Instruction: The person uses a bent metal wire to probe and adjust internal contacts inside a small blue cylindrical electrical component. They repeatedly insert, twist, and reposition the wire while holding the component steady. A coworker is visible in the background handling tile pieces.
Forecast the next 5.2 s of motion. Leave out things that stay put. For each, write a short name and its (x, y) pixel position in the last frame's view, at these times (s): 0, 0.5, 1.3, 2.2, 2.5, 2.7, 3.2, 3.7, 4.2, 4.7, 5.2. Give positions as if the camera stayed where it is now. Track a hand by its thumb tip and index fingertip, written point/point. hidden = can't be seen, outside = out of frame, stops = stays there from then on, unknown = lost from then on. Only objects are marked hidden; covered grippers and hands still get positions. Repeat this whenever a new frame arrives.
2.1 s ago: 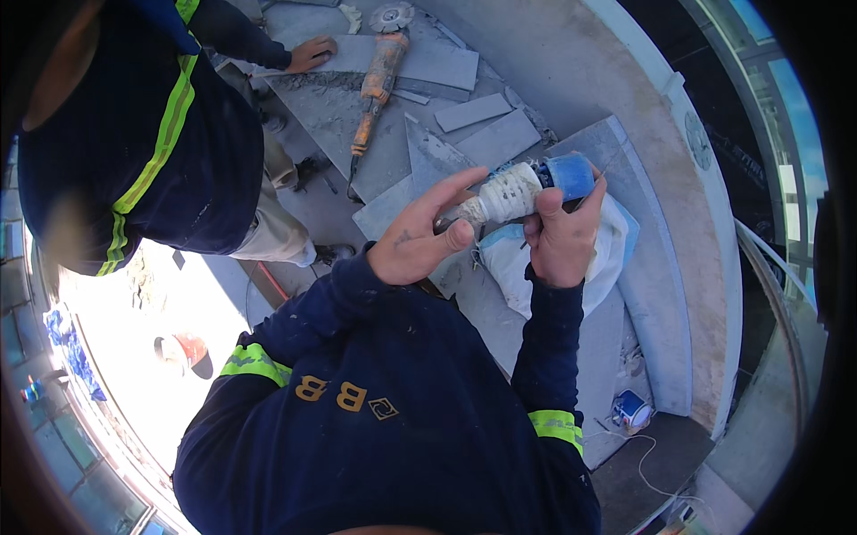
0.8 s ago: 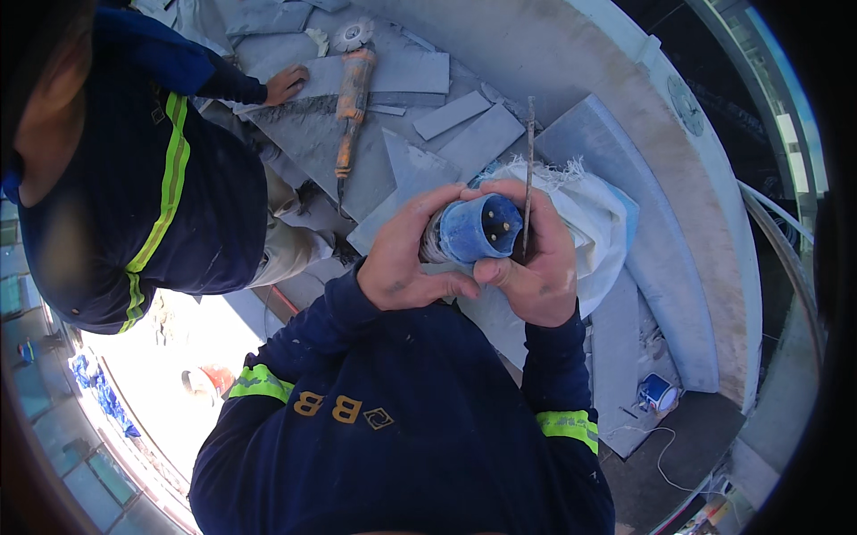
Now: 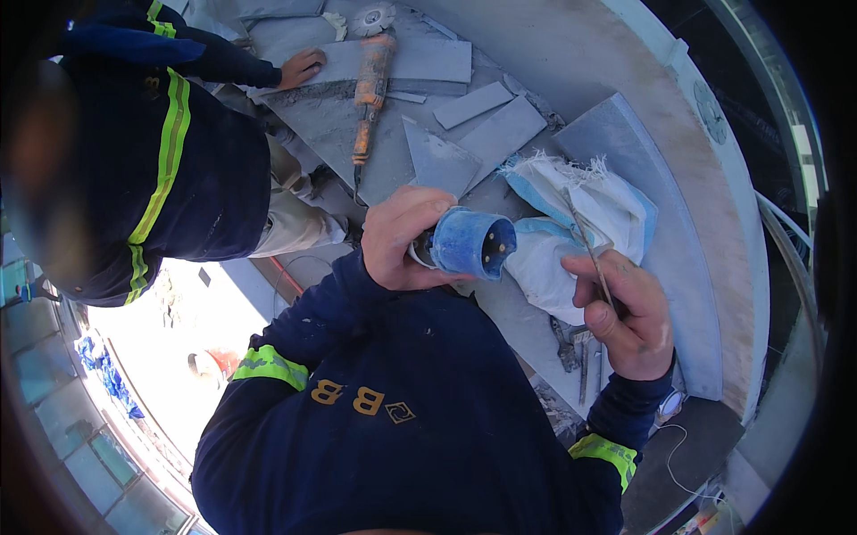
blue cylindrical plug head: (473, 245) (448, 259) (443, 242) (504, 242) (486, 243) (472, 253) (468, 267) (421, 262) (394, 234) (414, 238) (420, 249)
white plug housing: (420, 247) (399, 255) (397, 238) (455, 242) (431, 242) (416, 250) (417, 268) (381, 262) (378, 252) (375, 241) (381, 251)
bent metal wire: (593, 261) (512, 295) (513, 257) (556, 263) (554, 279) (564, 307) (556, 307) (535, 309) (563, 233) (580, 228) (570, 265)
left hand: (475, 271)/(452, 208) (450, 256)/(424, 223) (454, 259)/(421, 200) (481, 272)/(488, 217) (467, 269)/(469, 214) (457, 279)/(455, 222) (456, 280)/(448, 242) (444, 264)/(390, 239) (431, 255)/(363, 217) (445, 251)/(382, 214) (450, 257)/(392, 225)
right hand: (580, 321)/(573, 253) (572, 339)/(558, 314) (591, 301)/(596, 279) (573, 279)/(558, 265) (566, 297)/(549, 269) (588, 329)/(560, 273) (598, 324)/(583, 296) (569, 320)/(575, 289) (564, 271)/(595, 185) (573, 262)/(631, 140) (547, 292)/(614, 169)

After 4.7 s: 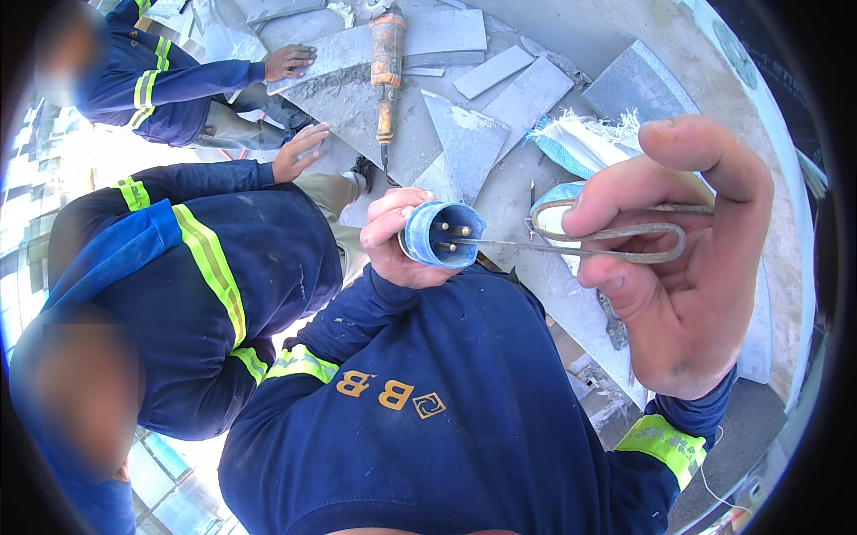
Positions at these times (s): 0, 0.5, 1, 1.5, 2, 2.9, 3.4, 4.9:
blue cylindrical plug head: (445, 235) (452, 246) (447, 245) (457, 240) (466, 222) (453, 226) (462, 228) (573, 175)
white plug housing: (404, 241) (410, 254) (405, 256) (414, 251) (426, 237) (415, 236) (424, 240) (456, 217)
bent metal wire: (596, 235) (579, 285) (551, 258) (534, 222) (558, 188) (555, 218) (575, 201) (561, 268)
left hand: (481, 246)/(407, 215) (487, 252)/(417, 225) (482, 256)/(414, 227) (489, 260)/(424, 219) (492, 240)/(428, 207) (487, 245)/(420, 214) (492, 243)/(427, 216) (509, 258)/(458, 177)
right hand: (587, 278)/(659, 112) (553, 315)/(634, 157) (548, 284)/(591, 146) (552, 274)/(589, 148) (548, 177)/(624, 102) (577, 262)/(605, 203) (559, 224)/(590, 112) (533, 193)/(568, 148)

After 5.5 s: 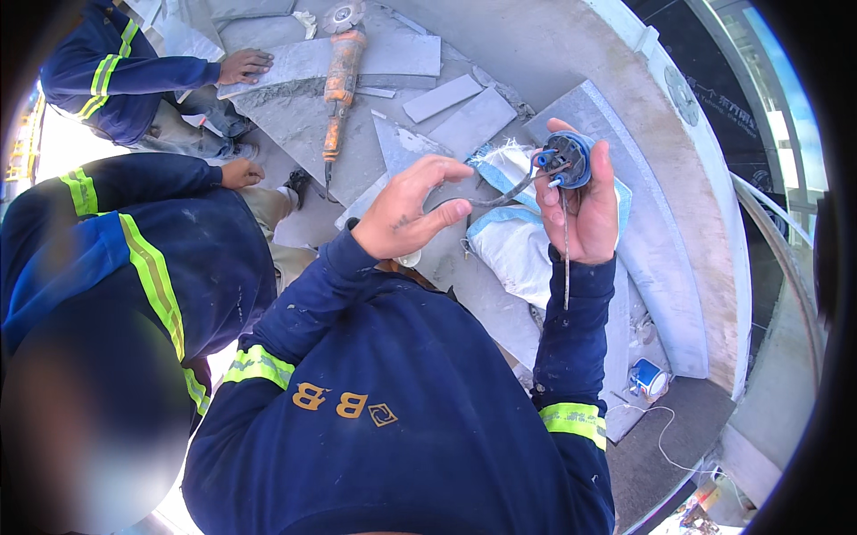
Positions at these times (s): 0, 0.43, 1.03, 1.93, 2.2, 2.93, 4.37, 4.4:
blue cylindrical plug head: (565, 160) (557, 168) (568, 167) (563, 168) (570, 165) (577, 169) (597, 196) (597, 196)
bent metal wire: (566, 254) (551, 253) (547, 246) (551, 255) (556, 251) (551, 237) (549, 251) (549, 250)
left hand: (467, 215)/(469, 168) (533, 168)/(535, 157) (535, 167)/(534, 164) (545, 171)/(544, 170) (549, 179)/(539, 166) (546, 181)/(530, 158) (544, 210)/(526, 177) (545, 211)/(528, 176)
right hand: (609, 143)/(554, 126) (592, 158)/(546, 135) (597, 157)/(562, 135) (593, 158)/(550, 139) (600, 157)/(559, 136) (608, 160)/(572, 139) (619, 219)/(605, 153) (619, 220)/(605, 153)

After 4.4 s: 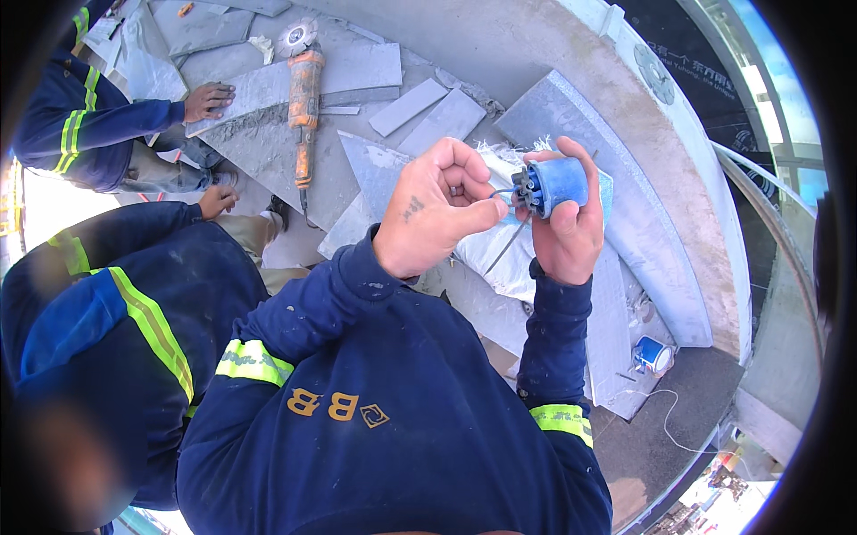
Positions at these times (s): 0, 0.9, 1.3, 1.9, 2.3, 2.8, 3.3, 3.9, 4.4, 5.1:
blue cylindrical plug head: (553, 186) (565, 182) (559, 183) (562, 201) (559, 199) (550, 199) (548, 201) (554, 204) (558, 206) (560, 215)
bent metal wire: (510, 245) (512, 234) (513, 243) (516, 256) (515, 276) (542, 288) (544, 293) (532, 297) (553, 301) (544, 308)
left hand: (502, 207)/(480, 174) (509, 211)/(494, 173) (516, 212)/(500, 176) (517, 230)/(507, 195) (519, 215)/(519, 205) (529, 201)/(530, 201) (525, 199)/(527, 203) (521, 190)/(523, 204) (529, 193)/(530, 209) (530, 215)/(531, 219)
right hand: (576, 210)/(560, 138) (593, 210)/(570, 136) (595, 205)/(561, 136) (593, 229)/(563, 150) (605, 211)/(553, 160) (594, 190)/(534, 167) (589, 191)/(534, 169) (612, 205)/(546, 173) (616, 206)/(539, 181) (616, 214)/(541, 178)

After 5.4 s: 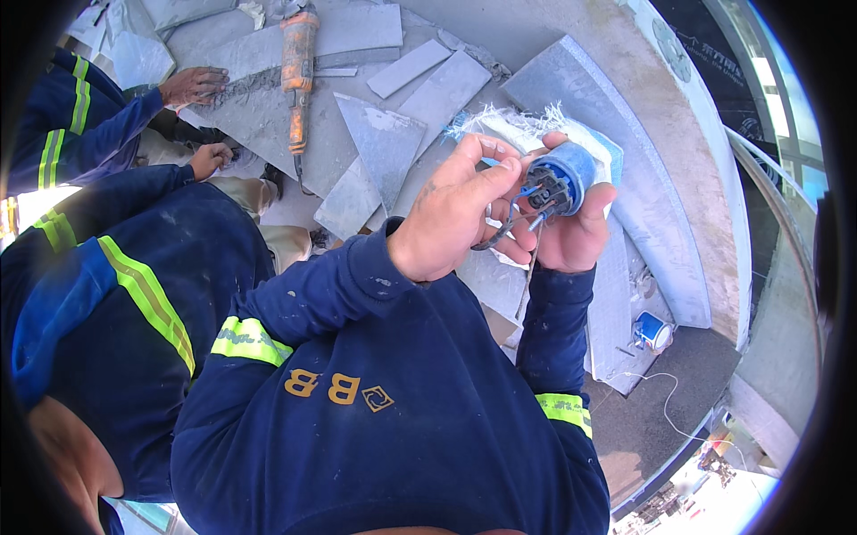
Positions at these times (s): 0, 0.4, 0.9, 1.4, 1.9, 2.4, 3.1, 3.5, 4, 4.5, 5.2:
blue cylindrical plug head: (560, 179) (524, 188) (444, 144) (432, 151) (442, 152) (448, 146) (413, 127) (432, 143) (425, 144) stops
bent metal wire: (534, 261) (553, 208) (623, 248) (572, 247) (567, 267) (571, 246) (500, 231) (492, 258) (488, 240) (497, 224) (511, 241)
left hand: (513, 169)/(521, 156) (494, 194)/(518, 171) (415, 141)/(442, 102) (407, 146)/(424, 107) (414, 150)/(435, 109) (427, 140)/(446, 104) (402, 129)/(407, 87) (431, 151)/(435, 107) (417, 152)/(422, 111) (417, 140)/(415, 106) (405, 135)/(419, 105)
right hand: (624, 196)/(546, 140) (597, 183)/(580, 145) (669, 269)/(780, 265) (582, 260)/(741, 255) (544, 282)/(636, 252) (555, 278)/(677, 256) (516, 277)/(542, 269) (498, 282)/(491, 239) (507, 256)/(484, 238) (507, 237)/(484, 225) (523, 268)/(507, 236)

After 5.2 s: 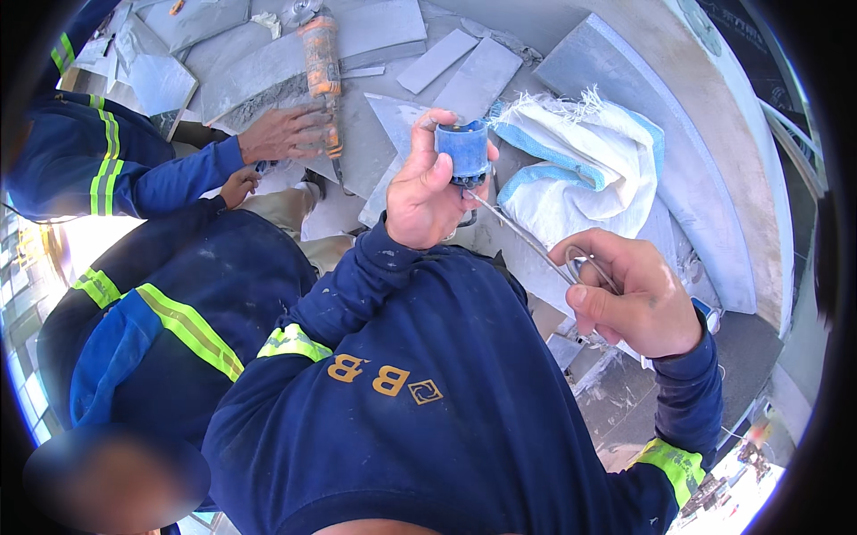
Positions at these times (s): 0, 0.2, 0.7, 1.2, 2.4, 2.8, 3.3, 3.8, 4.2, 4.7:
bent metal wire: (560, 263) (556, 258) (553, 258) (546, 255) (538, 249) (527, 241) (528, 238) (516, 224) (517, 206) (498, 196)
left hand: (438, 153)/(449, 113) (415, 142)/(452, 109) (417, 138)/(450, 103) (430, 141)/(459, 108) (455, 138)/(471, 117) (444, 140)/(461, 123) (446, 141)/(462, 126) (446, 138)/(465, 122) (450, 141)/(465, 123) (432, 133)/(451, 118)
right hand: (573, 294)/(555, 258) (571, 289)/(545, 250) (566, 286)/(534, 239) (561, 288)/(531, 242) (546, 272)/(523, 234) (536, 268)/(515, 228) (539, 268)/(516, 231) (543, 268)/(524, 225) (550, 240)/(551, 227) (531, 224)/(526, 210)

